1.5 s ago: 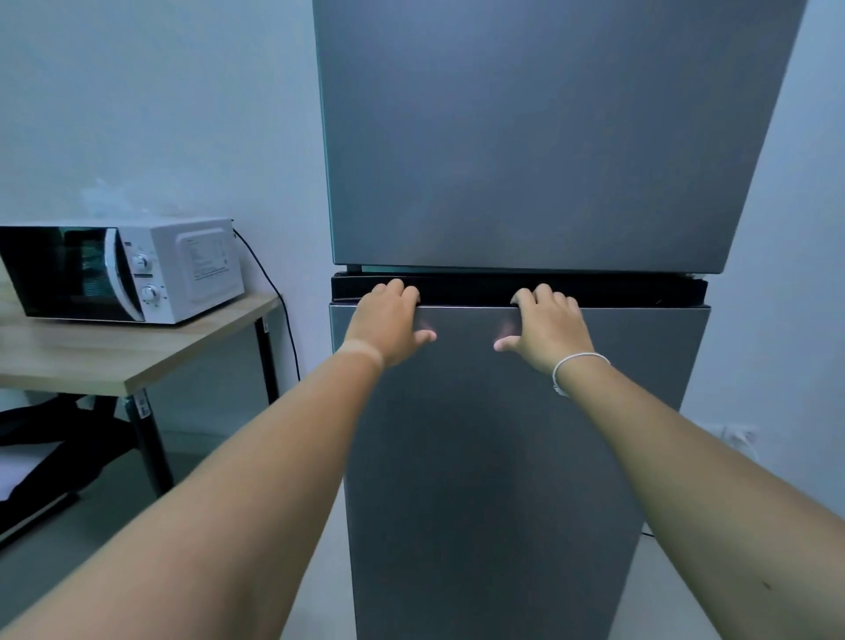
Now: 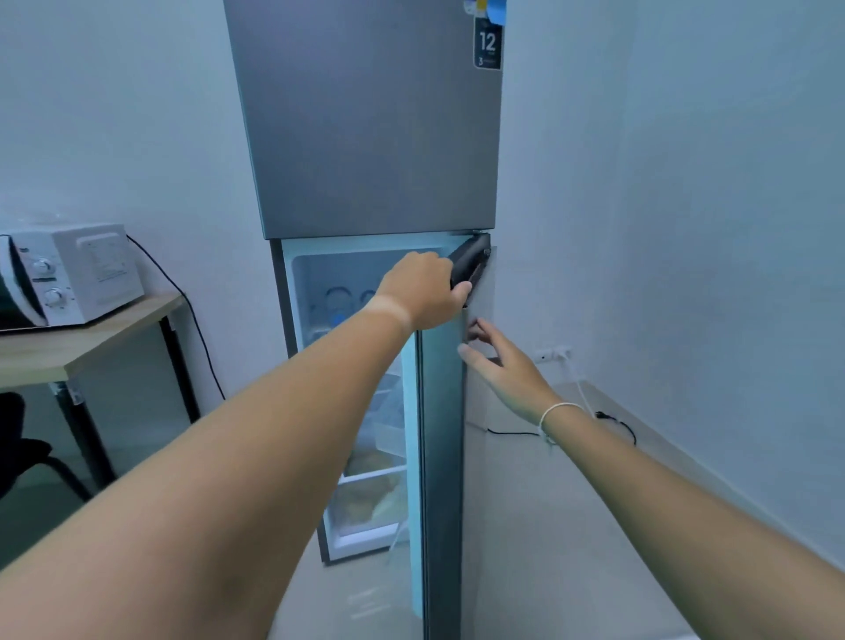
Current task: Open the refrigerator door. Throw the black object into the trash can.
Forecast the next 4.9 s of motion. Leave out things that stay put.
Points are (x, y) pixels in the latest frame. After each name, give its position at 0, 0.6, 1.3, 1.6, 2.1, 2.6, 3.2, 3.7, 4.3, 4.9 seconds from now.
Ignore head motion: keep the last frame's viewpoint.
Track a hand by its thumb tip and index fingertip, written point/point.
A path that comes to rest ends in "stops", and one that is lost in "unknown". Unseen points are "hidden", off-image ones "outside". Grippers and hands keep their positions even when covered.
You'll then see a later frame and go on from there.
gray lower refrigerator door: (446, 435) (528, 442) (563, 420) (574, 405) (583, 400) (581, 405) (579, 406) (470, 454) stops
left hand: (464, 277)/(437, 289) (488, 363)/(488, 333) (517, 450)/(526, 425) (538, 421)/(548, 392) (559, 415)/(566, 391) (557, 412)/(568, 389) (525, 373)/(533, 355) (453, 341)/(454, 324) (370, 381)/(365, 373) (345, 436)/(340, 435)
right hand: (458, 346)/(466, 325) (579, 390)/(612, 360) (661, 375)/(668, 369) (694, 368)/(704, 352) (722, 360)/(736, 346) (722, 355)/(734, 342) (719, 286)/(731, 274) (526, 262)/(531, 252) (419, 345)/(421, 340) (383, 437)/(382, 435)

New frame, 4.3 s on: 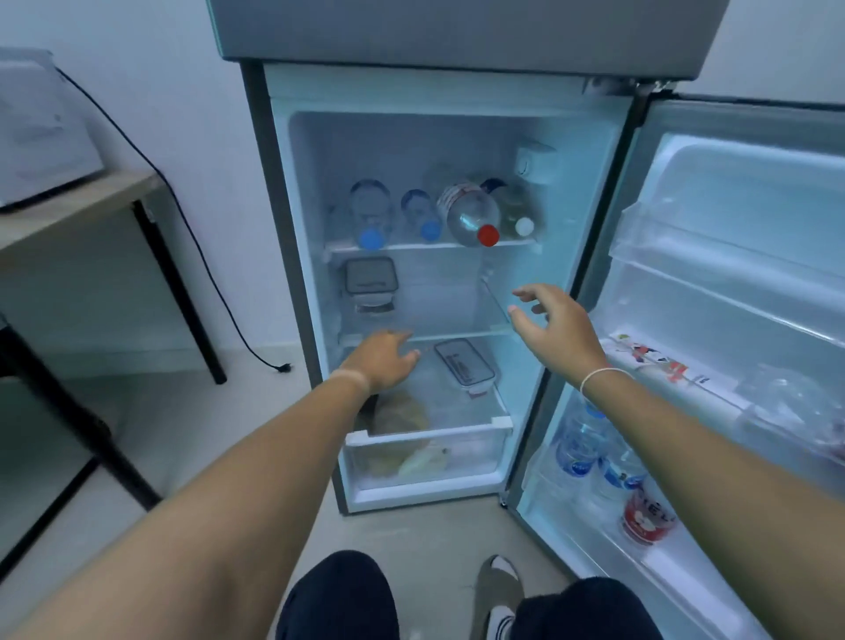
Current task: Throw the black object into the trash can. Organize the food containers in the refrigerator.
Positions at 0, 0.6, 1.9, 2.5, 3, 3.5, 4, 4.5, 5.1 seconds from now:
black oblong object: (368, 405) (368, 405) (373, 401) (381, 410) (264, 449) hidden hidden hidden hidden
left hand: (418, 351)/(408, 331) (371, 397)/(363, 392) (371, 419)/(366, 416) (366, 420)/(368, 415) (239, 461)/(246, 455) (109, 540)/(124, 534) (184, 455)/(185, 450) (352, 378)/(349, 374) (442, 382)/(442, 382)
right hand: (512, 306)/(512, 293) (421, 405)/(420, 400) (376, 385)/(372, 380) (400, 406)/(397, 400) (295, 439)/(291, 436) (185, 498)/(181, 495) (262, 435)/(253, 432) (413, 383)/(406, 377) (475, 390)/(478, 387)

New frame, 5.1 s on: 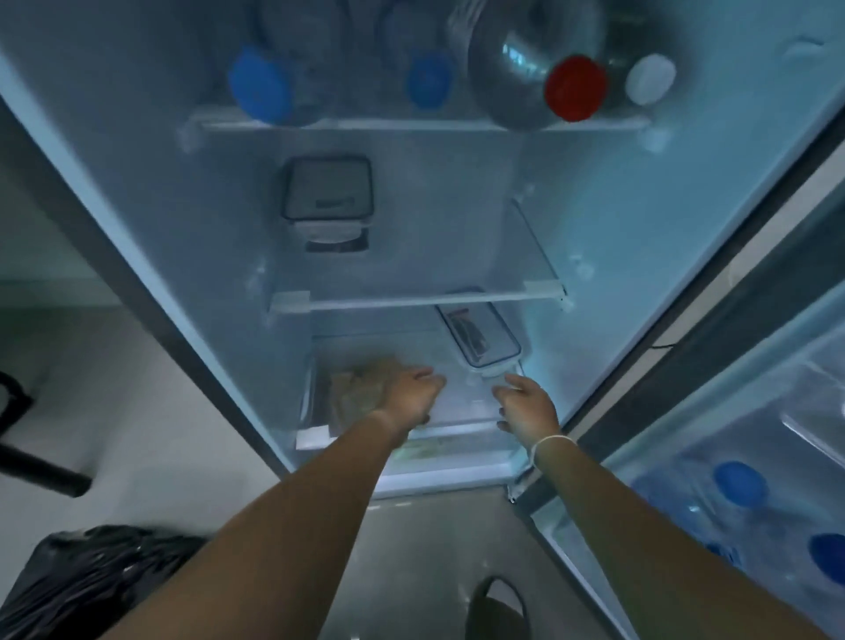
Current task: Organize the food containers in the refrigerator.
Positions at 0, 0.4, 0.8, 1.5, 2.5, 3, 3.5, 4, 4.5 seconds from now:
long clear lidded food container: (478, 331) (478, 331) (473, 330) (454, 380) (437, 296) (431, 246) (420, 208) (418, 206) (408, 200)
left hand: (443, 376)/(442, 371) (470, 347)/(445, 344) (472, 341)/(437, 339) (430, 395)/(424, 392) (401, 317)/(384, 310) (398, 259)/(378, 253) (344, 235)/(343, 196) (343, 243)/(342, 197) (332, 234)/(330, 179)
right hand: (494, 387)/(499, 377) (497, 348)/(524, 339) (495, 345)/(515, 339) (470, 408)/(478, 406) (470, 333)/(485, 317) (455, 277)/(471, 250) (438, 231)/(452, 209) (435, 220)/(450, 199) (427, 200)/(465, 179)

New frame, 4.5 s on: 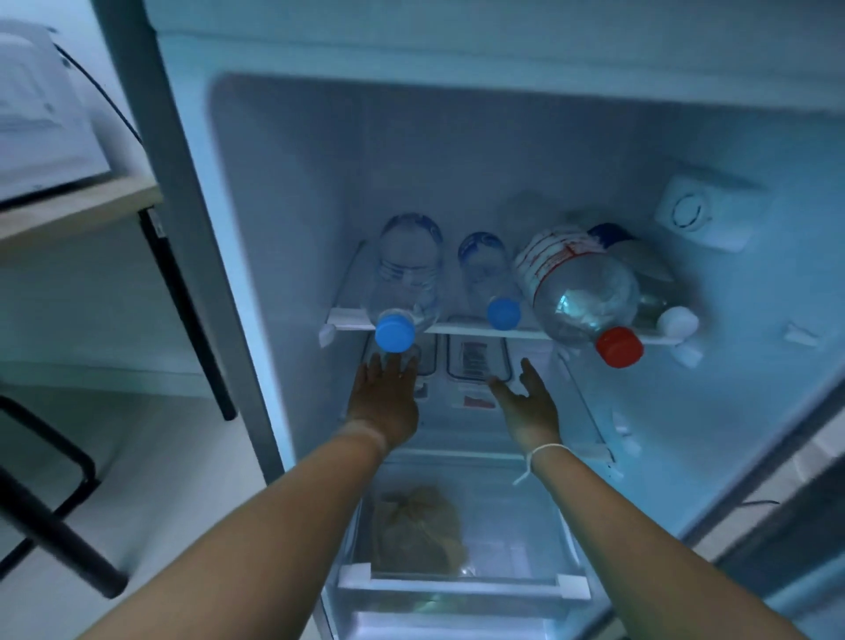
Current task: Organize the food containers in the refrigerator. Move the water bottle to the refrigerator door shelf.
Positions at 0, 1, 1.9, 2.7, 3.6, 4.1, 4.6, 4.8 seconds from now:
small water bottle with blue label and blue cap: (490, 277) (490, 277) (468, 264) (491, 304) (551, 418) (685, 533) outside outside
large clear bottle with blue cap: (405, 277) (405, 277) (401, 263) (419, 266) (437, 270) (483, 268) (476, 274) (476, 274)
left hand: (408, 396)/(411, 349) (420, 349)/(408, 268) (419, 335)/(414, 247) (447, 352)/(438, 248) (469, 356)/(468, 252) (535, 356)/(520, 251) (582, 451)/(563, 344) outside/(681, 495)
right hand: (490, 376)/(522, 356) (473, 327)/(490, 296) (461, 304)/(469, 263) (451, 357)/(519, 299) (532, 492)/(589, 390) outside/(739, 511) outside unknown

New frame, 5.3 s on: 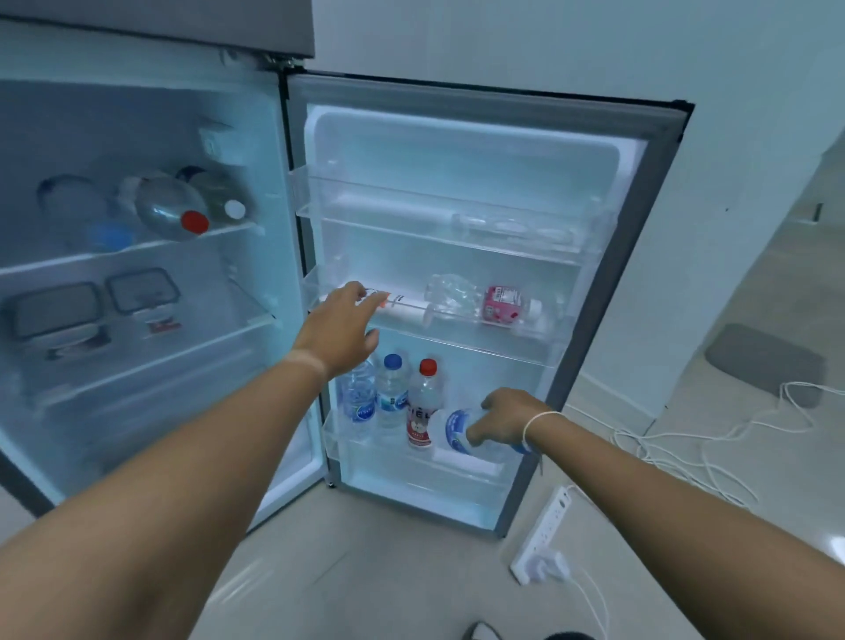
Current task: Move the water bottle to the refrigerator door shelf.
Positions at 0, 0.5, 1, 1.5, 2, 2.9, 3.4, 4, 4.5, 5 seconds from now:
small water bottle with blue label and blue cap: (462, 431) (467, 433) (456, 421) stops
clear bottle with pink label: (487, 303) (487, 303) (487, 303) (487, 303) (487, 303) (481, 304) (476, 283) (498, 414) (492, 426) (484, 439)
left hand: (375, 327)/(382, 289) (387, 301)/(389, 298) (387, 301)/(390, 300) (386, 302)/(389, 300) (388, 301)/(391, 301) (377, 302)/(393, 299) stops
right hand: (467, 439)/(482, 416) (455, 426)/(472, 417) (463, 384)/(460, 380) (463, 385)/(453, 382) (460, 380)/(444, 364) (481, 329)/(502, 300) (468, 309)/(481, 283) (500, 430)/(498, 400) (497, 433)/(498, 408) (491, 432)/(487, 407)

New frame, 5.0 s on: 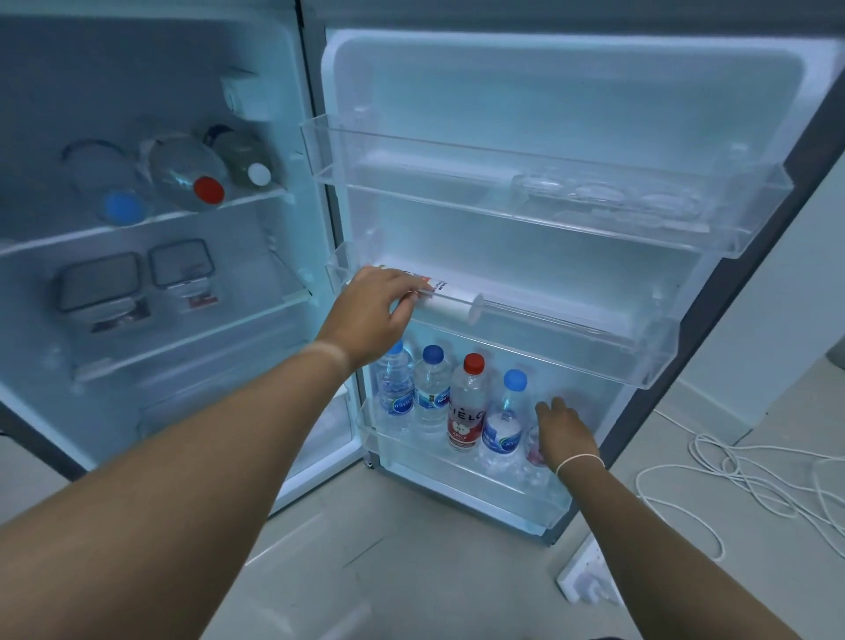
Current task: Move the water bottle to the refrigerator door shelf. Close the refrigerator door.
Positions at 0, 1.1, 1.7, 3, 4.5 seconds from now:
gray lower refrigerator door: (515, 284) (515, 284) (515, 284) (478, 378) (130, 509)
clear bottle with pink label: (536, 453) (542, 447) (547, 466) (547, 466) hidden
left hand: (411, 291)/(428, 286) (414, 293)/(429, 286) (373, 322)/(388, 267) (349, 361)/(369, 318) outside
right hand: (545, 446)/(542, 414) (559, 440)/(551, 405) (516, 402)/(504, 368) (682, 428)/(686, 431) unknown

